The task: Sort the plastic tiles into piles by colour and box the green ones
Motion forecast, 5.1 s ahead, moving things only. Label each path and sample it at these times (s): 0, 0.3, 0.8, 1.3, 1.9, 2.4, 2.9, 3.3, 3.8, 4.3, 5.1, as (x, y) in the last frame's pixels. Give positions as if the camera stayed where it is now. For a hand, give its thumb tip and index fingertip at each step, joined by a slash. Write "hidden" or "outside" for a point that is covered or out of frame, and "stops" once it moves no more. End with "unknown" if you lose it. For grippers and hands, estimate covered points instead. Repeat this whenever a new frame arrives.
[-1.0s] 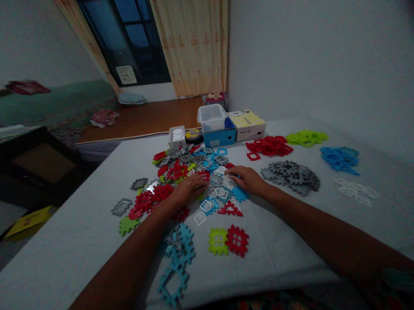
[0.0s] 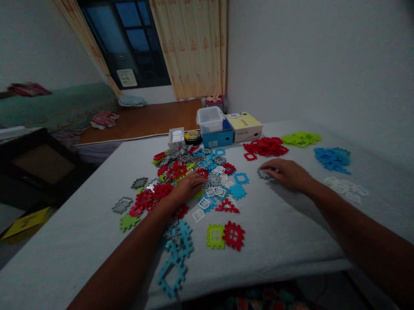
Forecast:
lime green square tile: (200, 194) (200, 194) (200, 194) (200, 194) (200, 194) (194, 193) (196, 181) (197, 177) (208, 178) (227, 173) (287, 138)
white window insert: hidden (216, 183) (273, 161) (338, 176) hidden hidden hidden hidden hidden hidden hidden
white window insert: hidden hidden hidden hidden hidden (221, 170) (233, 167) (347, 173) hidden hidden hidden
left hand: (204, 185)/(209, 183) (204, 185)/(209, 183) (203, 183)/(207, 182) (203, 183)/(205, 181) (205, 186)/(208, 184) (197, 189)/(199, 186) (195, 181)/(198, 180) (193, 173)/(195, 173) (203, 181)/(204, 176) (206, 185)/(210, 178) (198, 181)/(201, 179)
right hand: (267, 171)/(261, 170) (218, 197)/(215, 189) (269, 164)/(267, 160) (338, 178)/(332, 171) (246, 186)/(240, 182) (223, 173)/(222, 171) (235, 163)/(234, 161) (350, 171)/(353, 175) (299, 167)/(295, 166) (231, 172)/(227, 166) (287, 140)/(284, 137)

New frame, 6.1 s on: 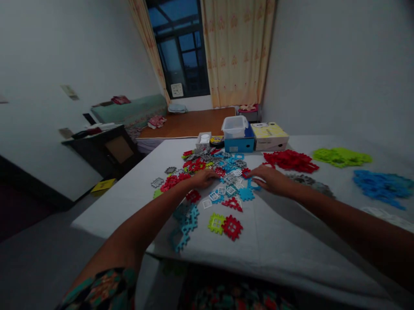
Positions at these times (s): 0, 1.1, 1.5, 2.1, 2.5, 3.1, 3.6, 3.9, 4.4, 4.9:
solid blue square tile: (246, 194) (246, 194) (246, 194) (246, 194) hidden hidden hidden hidden (250, 188) (400, 187)
left hand: (212, 181)/(220, 180) (219, 187)/(224, 188) (217, 190)/(223, 190) (221, 185)/(228, 188) (219, 183)/(222, 186) (229, 170)/(233, 167) (227, 186)/(230, 184) (220, 181)/(227, 181) (217, 180)/(223, 181) (217, 180)/(222, 181)
right hand: (254, 180)/(247, 178) (237, 182)/(235, 181) (244, 185)/(243, 184) (244, 190)/(242, 187) (229, 196)/(230, 188) (240, 181)/(239, 182) (237, 199)/(235, 186) (242, 185)/(239, 182) (249, 188)/(248, 181) outside

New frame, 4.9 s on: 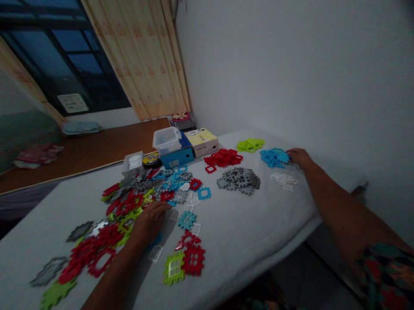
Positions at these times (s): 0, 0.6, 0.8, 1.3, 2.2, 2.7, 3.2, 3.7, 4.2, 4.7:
light blue window tile: (188, 220) (188, 220) (187, 221) (214, 183) hidden hidden hidden hidden hidden hidden
grey square tile: hidden hidden hidden hidden hidden (185, 198) (228, 173) hidden hidden hidden
grey square tile: hidden hidden hidden hidden hidden hidden hidden hidden (164, 194) (229, 177)
left hand: (165, 212)/(172, 209) (157, 215)/(167, 212) (153, 215)/(163, 211) (154, 214)/(162, 210) (151, 213)/(160, 208) (154, 215)/(164, 211) (155, 215)/(164, 211) (155, 216)/(165, 212) (157, 218)/(166, 215) (159, 216)/(167, 214)
right hand: (288, 153)/(288, 154) (194, 224)/(184, 215) (193, 229)/(185, 216) (214, 179)/(215, 176) (221, 177)/(217, 175) (183, 202)/(180, 199) (225, 169)/(225, 169) (188, 192)/(180, 186) (165, 196)/(162, 193) (230, 178)/(231, 178)

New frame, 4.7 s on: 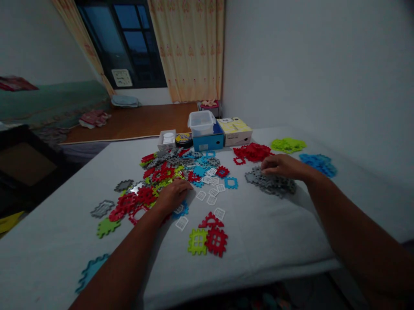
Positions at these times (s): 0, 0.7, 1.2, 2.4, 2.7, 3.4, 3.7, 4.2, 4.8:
red square window tile: (193, 177) (193, 177) (193, 177) (193, 177) (193, 177) (193, 177) (193, 177) (191, 176) (245, 145)
small blue tile: hidden hidden (212, 161) (288, 141) (295, 140) (321, 157) hidden hidden hidden
right hand: (262, 173)/(262, 172) (219, 177)/(215, 170) (214, 166)/(212, 160) (291, 141)/(292, 140) (291, 140)/(293, 138) (334, 158)/(324, 156) (279, 156)/(273, 157) (195, 186)/(194, 180) (247, 145)/(247, 142)

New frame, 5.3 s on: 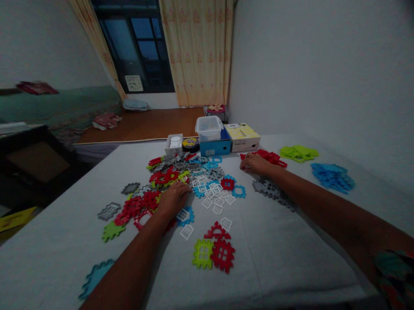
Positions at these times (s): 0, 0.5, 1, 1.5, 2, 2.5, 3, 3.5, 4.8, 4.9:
red square window tile: (228, 183) (228, 183) (228, 183) (228, 183) (228, 183) (226, 185) (232, 172) (280, 153) hidden hidden
grey window tile: (217, 173) (217, 173) (215, 185) (219, 183) (281, 178) hidden hidden hidden hidden hidden
right hand: (247, 170)/(243, 170) (216, 176)/(217, 165) (212, 182)/(211, 179) (216, 191)/(214, 177) (276, 181)/(277, 172) (227, 193)/(223, 184) (236, 171)/(232, 170) (278, 153)/(275, 152) (214, 185)/(211, 185) (221, 179)/(217, 179)

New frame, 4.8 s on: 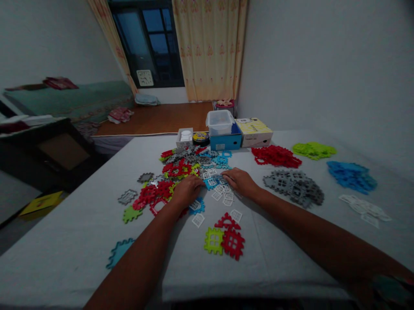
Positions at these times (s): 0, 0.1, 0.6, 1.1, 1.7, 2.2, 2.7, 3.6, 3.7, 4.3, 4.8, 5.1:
blue open frame tile: (249, 186) (249, 186) (249, 186) (249, 186) (249, 186) (249, 186) (249, 186) (249, 187) (250, 187) (357, 173) hidden hidden
grey lattice tile: (222, 178) (225, 175) (238, 175) (223, 190) stops
white window insert: hidden hidden hidden (236, 181) (236, 180) (345, 176) (354, 194) hidden hidden hidden hidden hidden
right hand: (224, 178)/(220, 177) (231, 172)/(227, 172) (241, 168)/(238, 169) (239, 172)/(234, 170) (235, 180)/(232, 178) (348, 174)/(347, 172) (354, 197)/(350, 191) (251, 192)/(245, 181) (250, 191)/(246, 182) (353, 168)/(359, 169) (249, 180)/(243, 173) (238, 180)/(235, 170)

